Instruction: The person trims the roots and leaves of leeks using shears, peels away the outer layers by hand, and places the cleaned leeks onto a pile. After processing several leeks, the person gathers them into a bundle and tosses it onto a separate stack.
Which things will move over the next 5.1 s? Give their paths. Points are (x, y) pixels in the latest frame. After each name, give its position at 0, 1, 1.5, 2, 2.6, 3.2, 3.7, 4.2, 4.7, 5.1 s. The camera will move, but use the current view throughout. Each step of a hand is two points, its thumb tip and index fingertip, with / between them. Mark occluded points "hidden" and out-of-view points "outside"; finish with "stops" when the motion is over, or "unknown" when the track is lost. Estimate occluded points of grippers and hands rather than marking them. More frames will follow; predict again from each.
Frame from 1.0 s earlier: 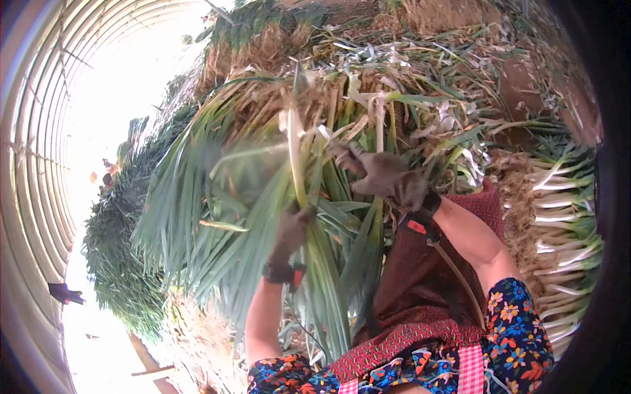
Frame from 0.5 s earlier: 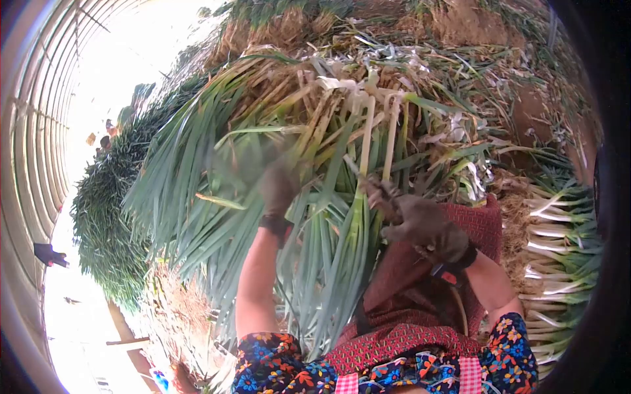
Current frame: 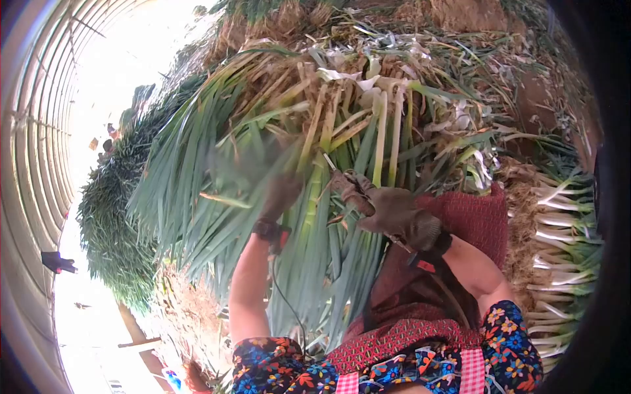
handheld trimming tool with hose: (351, 193) (348, 220) (334, 198) (322, 183) (374, 207) (376, 205) (366, 206) (377, 253) (367, 240) (355, 205)
slender leek with green leaves: (299, 175) (304, 224) (312, 239) (309, 244) (395, 196) stops
thick leek with green leaves: (318, 169) (318, 169) (318, 169) (318, 169) (318, 173) (333, 185) (327, 218) (333, 217) (314, 199) (312, 189)
left hand: (303, 176)/(296, 181) (305, 223)/(296, 196) (317, 255)/(308, 232) (317, 256)/(303, 232) (323, 180)/(318, 167) (333, 188)/(322, 178) (327, 224)/(316, 214) (331, 214)/(329, 206) (295, 127)/(291, 122) (286, 151)/(278, 142)
right hand: (360, 227)/(361, 194) (358, 245)/(351, 199) (345, 215)/(336, 180) (329, 200)/(327, 167) (388, 241)/(382, 190) (384, 239)/(386, 212) (380, 231)/(381, 185) (394, 287)/(387, 240) (379, 272)/(367, 229) (371, 232)/(364, 182)

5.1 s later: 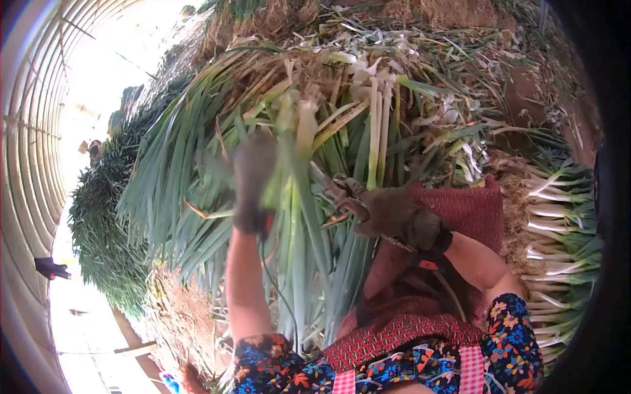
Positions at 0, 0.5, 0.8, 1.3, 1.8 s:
handheld trimming tool with hose: (343, 198) (334, 151) (329, 129) (360, 137) (397, 160)
thick leek with green leaves: (299, 182) (301, 184) (300, 179) (273, 102) (328, 120)
left hand: (272, 146)/(265, 137) (315, 207)/(295, 193) (318, 205)/(296, 192) (289, 98)/(274, 94) (337, 121)/(325, 103)
right hand: (360, 224)/(351, 175) (338, 161)/(345, 137) (331, 144)/(336, 123) (370, 186)/(366, 127) (402, 196)/(404, 136)

